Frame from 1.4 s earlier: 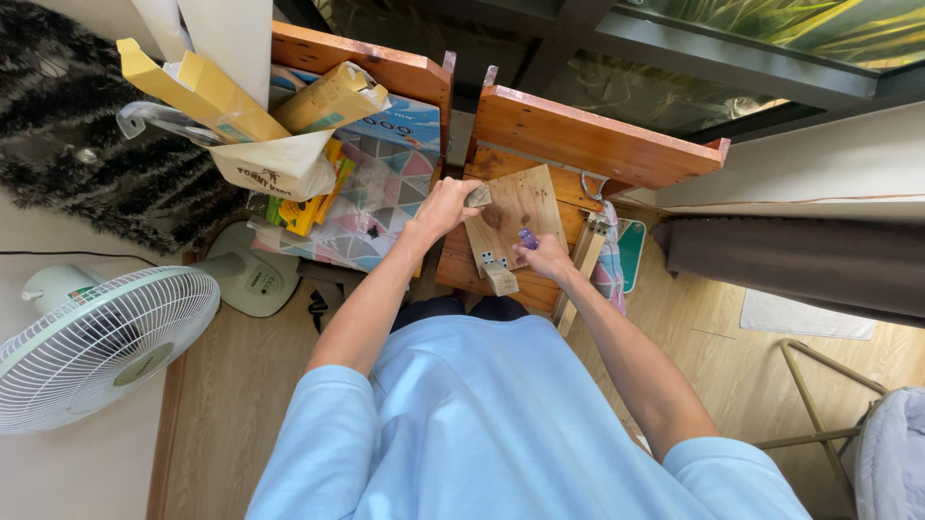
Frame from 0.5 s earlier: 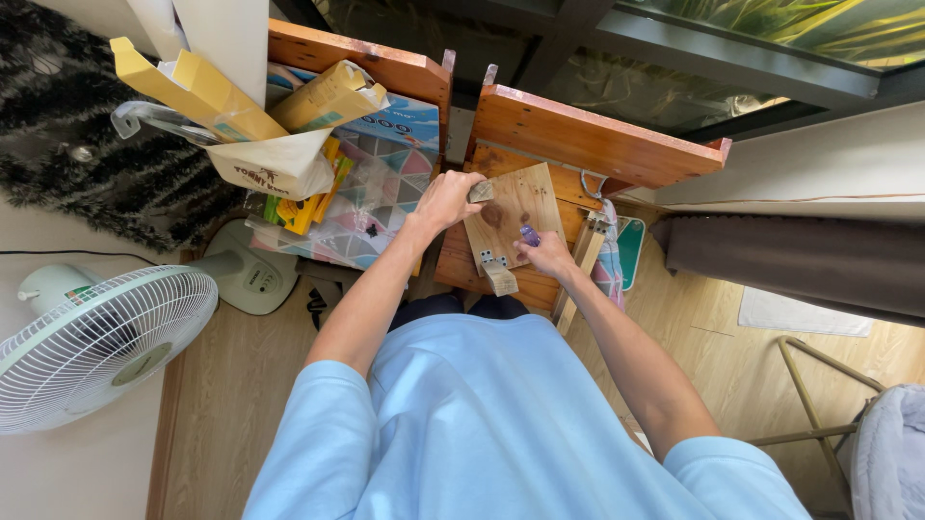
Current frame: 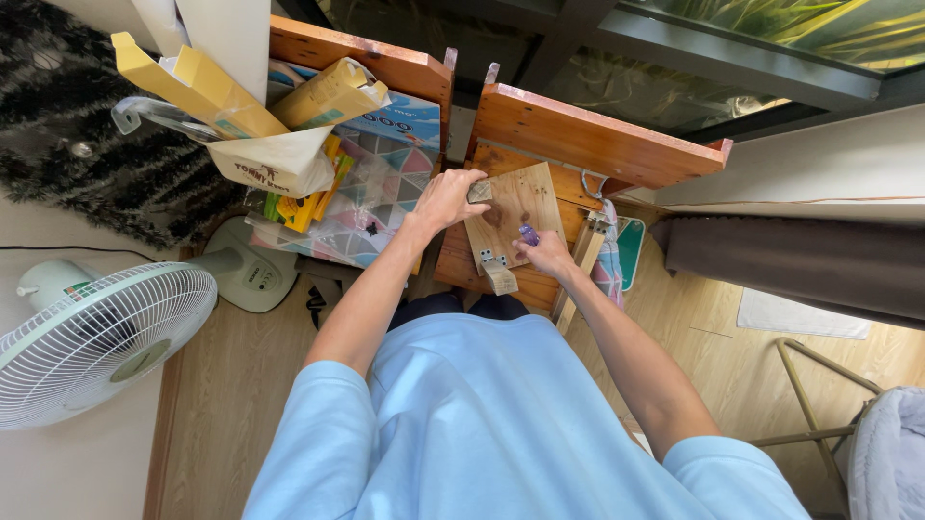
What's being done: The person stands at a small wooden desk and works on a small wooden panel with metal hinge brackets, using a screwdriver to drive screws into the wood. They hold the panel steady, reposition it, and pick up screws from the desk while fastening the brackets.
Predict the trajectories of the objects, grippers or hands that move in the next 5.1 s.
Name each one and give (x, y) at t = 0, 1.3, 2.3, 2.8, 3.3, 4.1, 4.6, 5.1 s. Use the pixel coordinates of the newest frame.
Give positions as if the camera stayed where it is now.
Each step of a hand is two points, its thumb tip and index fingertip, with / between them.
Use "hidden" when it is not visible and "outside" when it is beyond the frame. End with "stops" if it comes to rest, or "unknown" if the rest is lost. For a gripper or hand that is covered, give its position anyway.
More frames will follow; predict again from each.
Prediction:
purple-handled screwdriver: (528, 234) (540, 215) (535, 232) (538, 233) (532, 243) (540, 242) (533, 238) (523, 217)
small black screw: hidden hidden hidden (391, 230) (474, 222) (482, 215) (482, 217) (487, 203)
left hand: (485, 209)/(482, 174) (373, 236)/(370, 237) (370, 227)/(369, 230) (396, 223)/(392, 227) (468, 212)/(472, 213) (484, 204)/(485, 203) (483, 206)/(485, 203) (484, 197)/(487, 189)
right hand: (512, 241)/(515, 247) (533, 212)/(534, 210) (529, 233)/(532, 228) (535, 227)/(533, 229) (545, 239)/(543, 244) (554, 239)/(552, 244) (539, 247)/(541, 236) (530, 235)/(528, 220)

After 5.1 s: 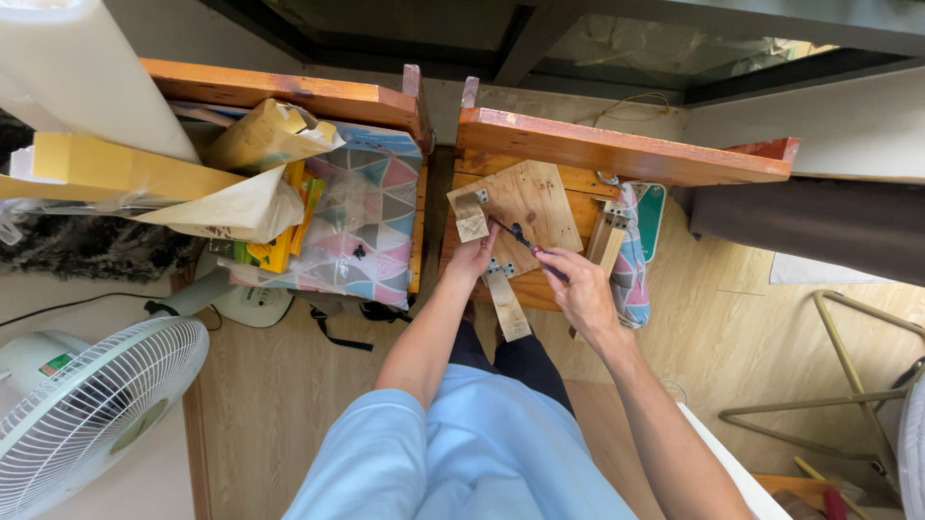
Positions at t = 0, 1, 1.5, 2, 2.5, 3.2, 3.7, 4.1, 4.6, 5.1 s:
purple-handled screwdriver: (535, 250) (510, 222) (508, 219) (504, 209) (496, 201) (492, 200) (494, 206) (503, 203) (500, 207) (495, 206)
left hand: (486, 212)/(488, 199) (486, 175)/(491, 172) (492, 174)/(496, 166) (477, 244)/(446, 220) (467, 234)/(478, 198) stops
right hand: (546, 271)/(541, 253) (523, 246)/(511, 230) (521, 243)/(509, 227) (516, 229)/(501, 217) (506, 219)/(503, 216) (506, 214)/(508, 204) (511, 215)/(511, 207) (506, 203)/(518, 206) (505, 214)/(510, 218) (512, 220)/(514, 211)

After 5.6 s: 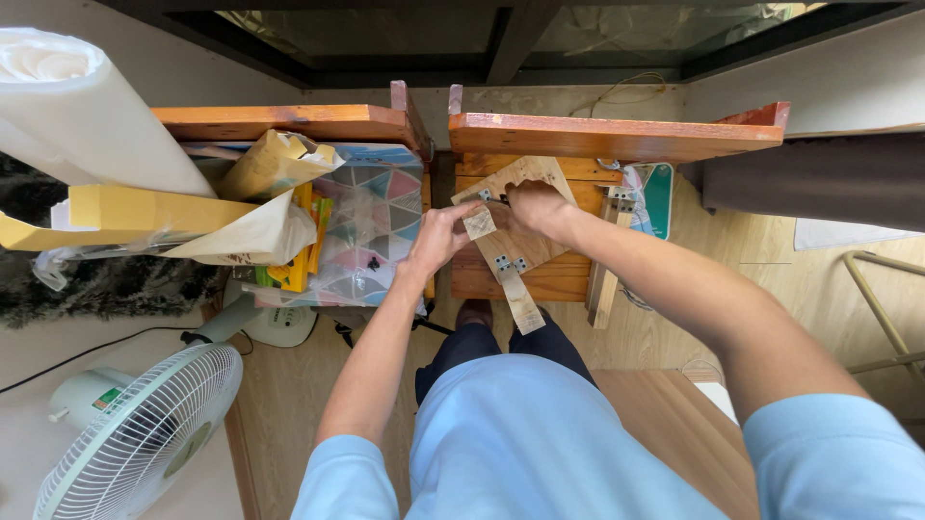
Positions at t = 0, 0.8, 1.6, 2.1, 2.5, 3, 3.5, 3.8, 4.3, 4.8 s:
purple-handled screwdriver: (506, 199) (504, 199) (504, 203) (524, 261) (479, 285) (492, 284) (494, 282) (514, 278) (530, 276) (533, 274)
small black screw: hidden hidden hidden hidden hidden hidden hidden (453, 262) (473, 259) (476, 258)
left hand: (479, 232)/(481, 200) (480, 233)/(482, 201) (478, 233)/(482, 200) (463, 255)/(452, 245) (388, 278)/(387, 277) (379, 266)/(370, 266) (404, 260)/(399, 259) (455, 262)/(452, 257) (472, 263)/(469, 259) (475, 263)/(473, 257)
right hand: (510, 212)/(516, 200) (525, 216)/(518, 206) (497, 201)/(513, 211) (524, 259)/(536, 264) (482, 289)/(495, 284) (493, 287)/(506, 284) (495, 287)/(506, 279) (517, 284)/(523, 276) (533, 282)/(540, 271) (540, 279)/(546, 271)

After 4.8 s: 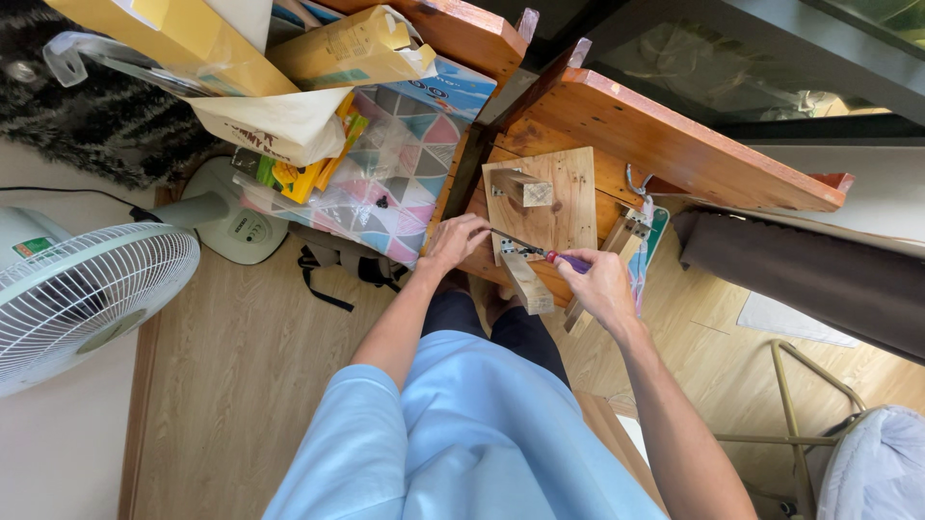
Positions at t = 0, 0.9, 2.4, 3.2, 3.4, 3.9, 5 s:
purple-handled screwdriver: (552, 257) (524, 224) (500, 202) (503, 198) (499, 199) (524, 212) (538, 208)
small black screw: (488, 228) (497, 196) hidden hidden hidden hidden hidden
left hand: (486, 233)/(486, 226) (506, 216)/(501, 189) (520, 206)/(507, 185) (503, 188)/(509, 165) (502, 187)/(508, 161) (527, 132)/(529, 117) (581, 135)/(556, 170)
right hand: (559, 262)/(563, 258) (524, 233)/(526, 220) (507, 230)/(502, 214) (498, 209)/(506, 210) (501, 199)/(507, 202) (532, 234)/(527, 226) (528, 200)/(523, 215)

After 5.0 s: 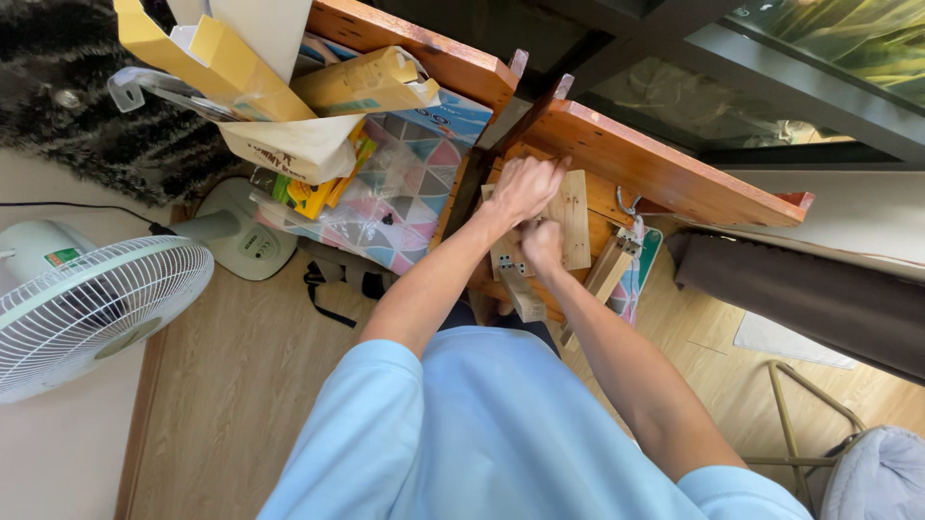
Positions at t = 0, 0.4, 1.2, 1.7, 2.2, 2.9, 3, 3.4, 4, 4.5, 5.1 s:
purple-handled screwdriver: (532, 225) (521, 231) (518, 232) (523, 227) hidden hidden hidden (519, 231) (526, 241) (533, 250) (515, 259)
left hand: (569, 158)/(548, 190) (565, 155)/(549, 183) (567, 155)/(551, 184) (566, 155)/(552, 182) (563, 158)/(554, 181) (561, 159)/(548, 187) (560, 160)/(544, 194) (560, 161)/(550, 183) (557, 164)/(547, 182) (483, 165)/(500, 177) (396, 221)/(393, 221)
right hand: (523, 217)/(518, 231) (522, 244)/(522, 243) (511, 239)/(513, 234) (512, 238)/(518, 233) (508, 213)/(514, 218) (494, 233)/(499, 239) (504, 220)/(505, 231) (512, 237)/(514, 235) (501, 228)/(508, 232) (526, 253)/(535, 251) (517, 267)/(526, 257)

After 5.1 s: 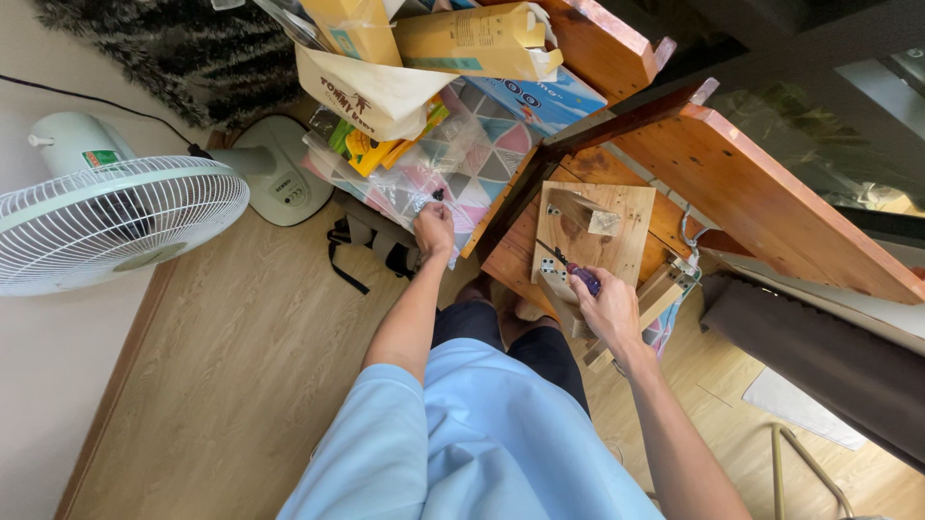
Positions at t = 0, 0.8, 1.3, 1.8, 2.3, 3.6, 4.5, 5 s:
purple-handled screwdriver: (572, 269) (575, 266) (594, 272) (611, 276) (610, 264) (570, 249) hidden hidden
small black screw: hidden (440, 193) (537, 223) (555, 228) hidden hidden hidden hidden
left hand: (448, 200)/(444, 199) (445, 190)/(441, 187) (529, 208)/(532, 208) (560, 215)/(564, 212) (568, 212)/(574, 208) (563, 211)/(564, 212) (635, 182)/(617, 200) (639, 173)/(629, 188)
right hand: (574, 278)/(584, 269) (574, 272)/(585, 265) (602, 281)/(602, 278) (617, 285)/(619, 282) (611, 279)/(616, 267) (566, 249)/(571, 256) (576, 220)/(577, 225) (583, 254)/(586, 249)

